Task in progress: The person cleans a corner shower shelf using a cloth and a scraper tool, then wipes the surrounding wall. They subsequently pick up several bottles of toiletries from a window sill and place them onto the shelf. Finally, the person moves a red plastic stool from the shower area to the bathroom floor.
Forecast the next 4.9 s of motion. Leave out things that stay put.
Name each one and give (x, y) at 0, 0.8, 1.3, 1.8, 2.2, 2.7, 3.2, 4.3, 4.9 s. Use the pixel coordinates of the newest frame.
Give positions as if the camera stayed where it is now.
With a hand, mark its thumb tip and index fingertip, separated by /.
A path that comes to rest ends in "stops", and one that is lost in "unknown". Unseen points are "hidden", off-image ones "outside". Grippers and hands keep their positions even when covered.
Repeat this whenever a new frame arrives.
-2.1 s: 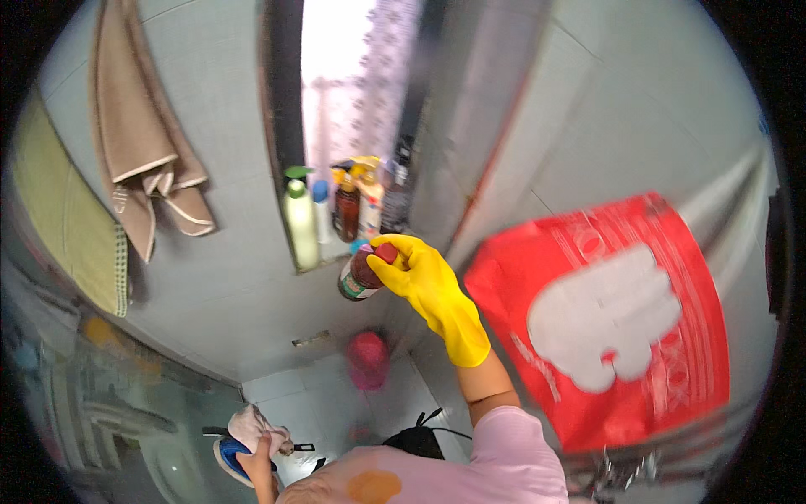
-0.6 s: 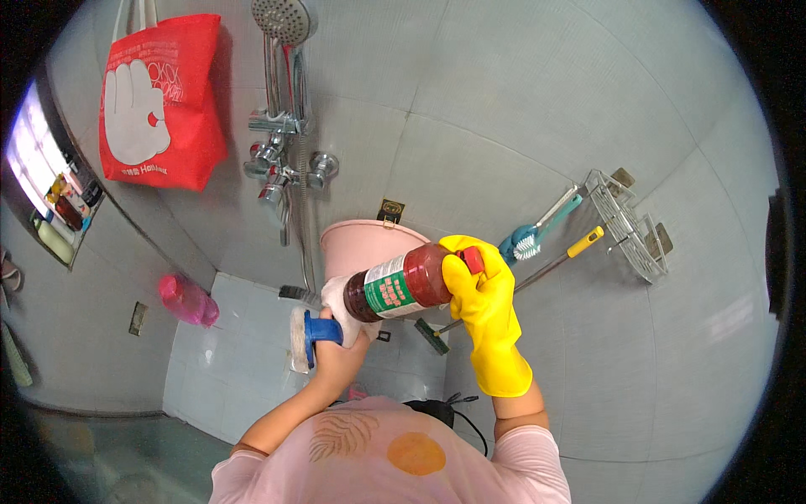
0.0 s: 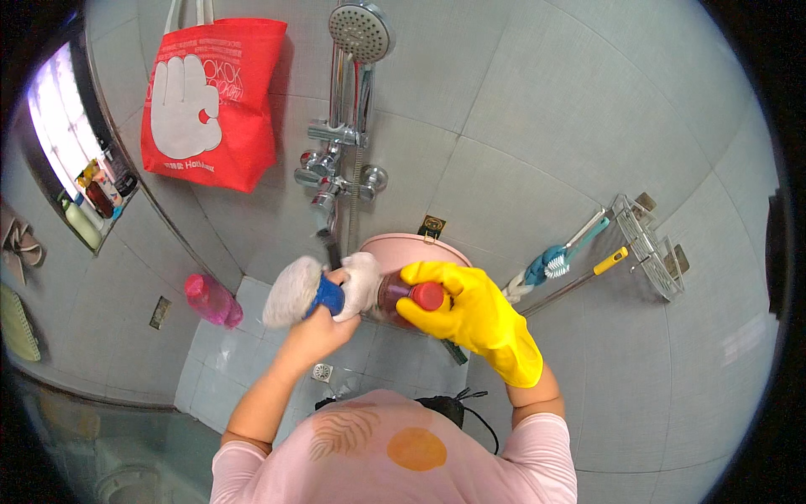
red-capped bottle with green label: (399, 295) (375, 237) (488, 283) (684, 223) (666, 221) stops
pink cloth bunched with blue scrubber and black brush: (335, 289) (363, 329) (294, 317) (271, 310) (308, 318) (283, 340) (201, 394) (118, 382) (112, 371)
left hand: (354, 316)/(347, 276) (350, 340)/(379, 303) (305, 336)/(284, 300) (287, 320)/(281, 319) (321, 330)/(308, 329) (301, 347)/(282, 338) (213, 389)/(192, 377) (116, 373)/(125, 378) (110, 361)/(111, 374)
right hand: (409, 307)/(411, 276) (409, 229)/(420, 204) (526, 278)/(534, 251) (696, 195)/(699, 203) (679, 196)/(680, 197) (707, 184)/(719, 176) (370, 252)/(356, 224) (89, 209)/(82, 202) (94, 213)/(90, 202)

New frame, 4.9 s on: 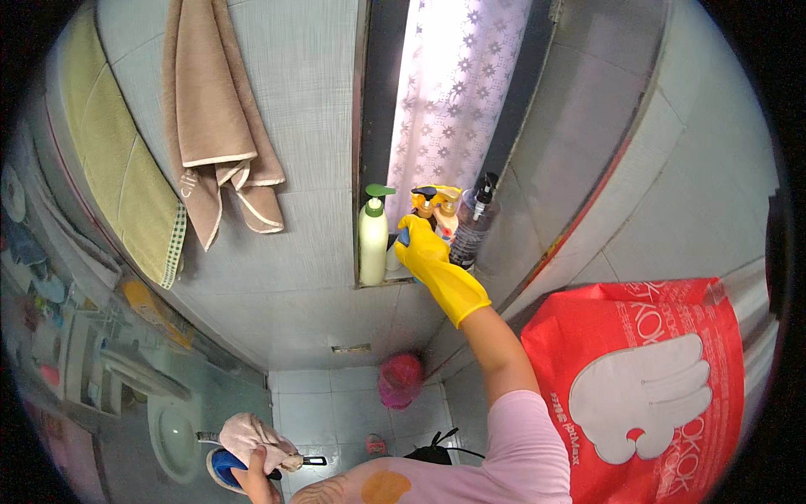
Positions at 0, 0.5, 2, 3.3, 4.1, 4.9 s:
white bottle with blue cap: (403, 239) outside hidden hidden hidden hidden
pink cloth bunched with blue scrubber and black brush: (248, 447) (326, 454) hidden outside outside outside
left hand: (259, 448)/(243, 436) (342, 466)/(338, 450) unknown
right hand: (398, 246)/(404, 225) outside/(436, 473) unknown

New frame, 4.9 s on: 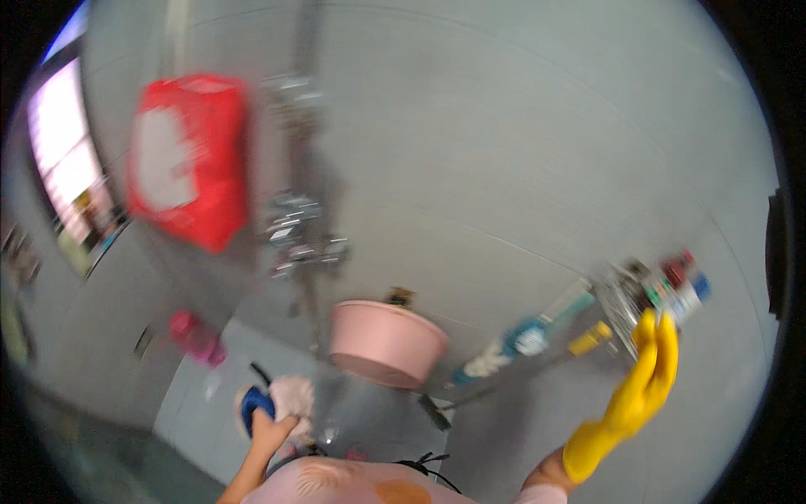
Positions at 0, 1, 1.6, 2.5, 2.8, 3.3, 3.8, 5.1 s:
brown pump bottle: (93, 216) (93, 216) (106, 210) (91, 210) (94, 229) (160, 385) (679, 329) (651, 291)
yellow sachet packet: (84, 194) (84, 194) (94, 183) (76, 186) (73, 196) (69, 315) (741, 235) (679, 224)
pink cloth bunched with blue scrubber and black brush: (281, 403) (109, 408) (96, 387) (95, 390) (103, 406) (150, 382) (252, 390) (321, 381)
left hand: (294, 417)/(280, 408) (113, 404)/(110, 410) (95, 382)/(95, 393) (97, 383)/(96, 390) (105, 402)/(103, 405) (158, 371)/(158, 364) (277, 387)/(273, 376) (342, 388)/(334, 381)
right hand: (647, 344)/(658, 321) (101, 206)/(102, 196) (95, 188)/(100, 180) (86, 186)/(85, 180) (86, 198)/(88, 183) (130, 327)/(151, 300) (757, 226)/(761, 223) (685, 224)/(695, 205)

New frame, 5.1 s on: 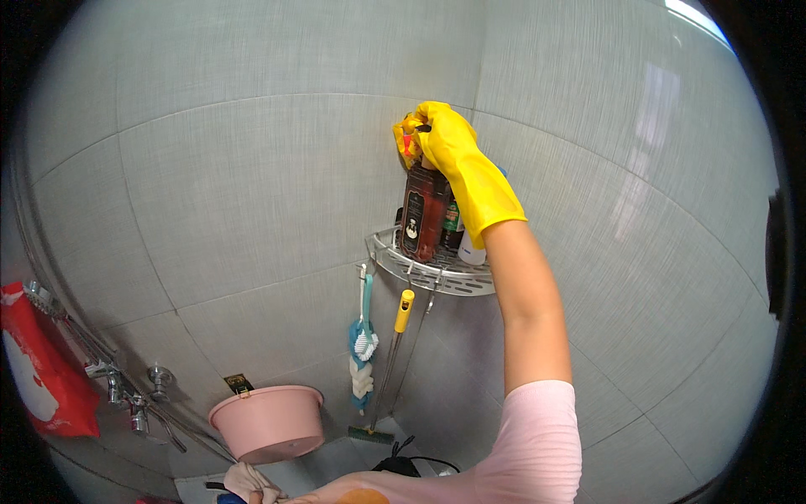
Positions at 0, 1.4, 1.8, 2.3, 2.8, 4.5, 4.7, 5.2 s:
brown pump bottle: (423, 212) (413, 211) (413, 211) (413, 211) (413, 211) (411, 205) (411, 206) (400, 225)
yellow sachet packet: (407, 140) (418, 107) (501, 177) (503, 215) (478, 246) (509, 260) stops
pink cloth bunched with blue scrubber and black brush: (248, 484) (243, 489) (250, 480) (253, 474) (250, 480) (246, 495) (248, 496) outside
left hand: (265, 477)/(258, 476) (261, 482)/(259, 482) (260, 473)/(259, 474) (267, 474)/(267, 474) (258, 480)/(259, 481) (254, 488)/(246, 484) (255, 495)/(246, 489) outside
right hand: (420, 134)/(421, 111) (429, 81)/(435, 77) (505, 140)/(500, 136) (531, 188)/(528, 186) (492, 227)/(501, 218) (399, 233)/(438, 227) (400, 232)/(436, 227) (410, 232)/(447, 223)

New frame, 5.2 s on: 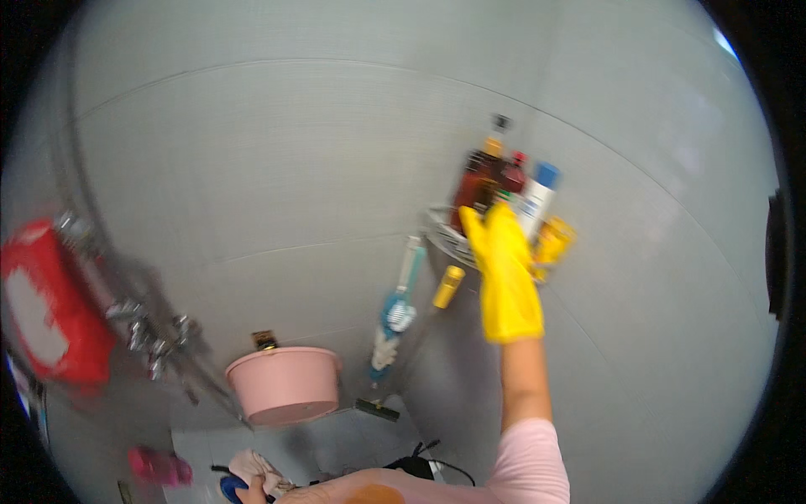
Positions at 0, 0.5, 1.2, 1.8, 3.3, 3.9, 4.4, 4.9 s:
cream pump bottle with floral label: hidden hidden hidden hidden hidden hidden (451, 470) (543, 232)
small round blue scrubber: hidden hidden hidden hidden hidden (119, 500) (614, 397) (583, 190)
pink cloth bunched with blue scrubber and black brush: (252, 476) outside hidden hidden hidden outside (206, 483) hidden
left hand: (258, 470)/(245, 464) outside unknown
right hand: (467, 213)/(500, 211) (196, 457)/(174, 432) unknown

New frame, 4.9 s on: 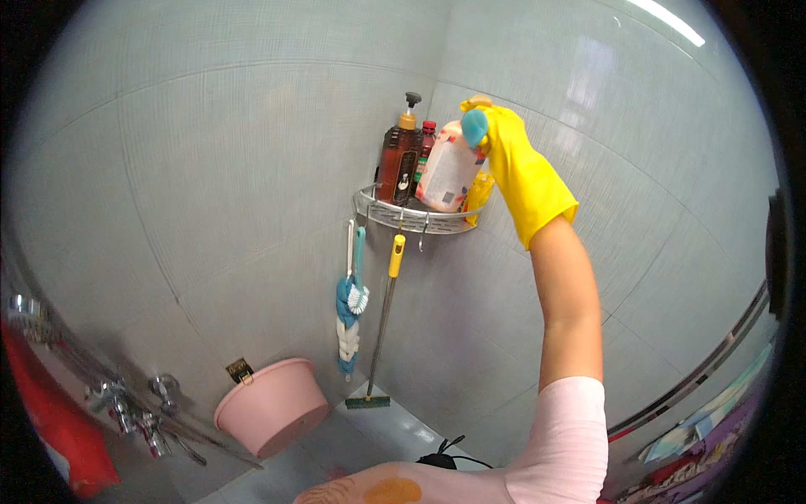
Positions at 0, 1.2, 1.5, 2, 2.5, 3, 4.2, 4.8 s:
cream pump bottle with floral label: (450, 166) (431, 152) (431, 152) (431, 152) (435, 170) (433, 185) (433, 185) hidden
small round blue scrubber: (474, 127) (445, 183) (412, 206) (405, 206) (402, 208) (402, 208) hidden hidden
pink cloth bunched with blue scrubber and black brush: hidden hidden hidden hidden hidden hidden (491, 442) (580, 493)
right hand: (464, 114)/(465, 116) (451, 159)/(456, 155) (414, 194)/(411, 183) (421, 193)/(419, 189) (432, 189)/(457, 175) (436, 307)/(438, 287) (642, 492)/(649, 488) unknown

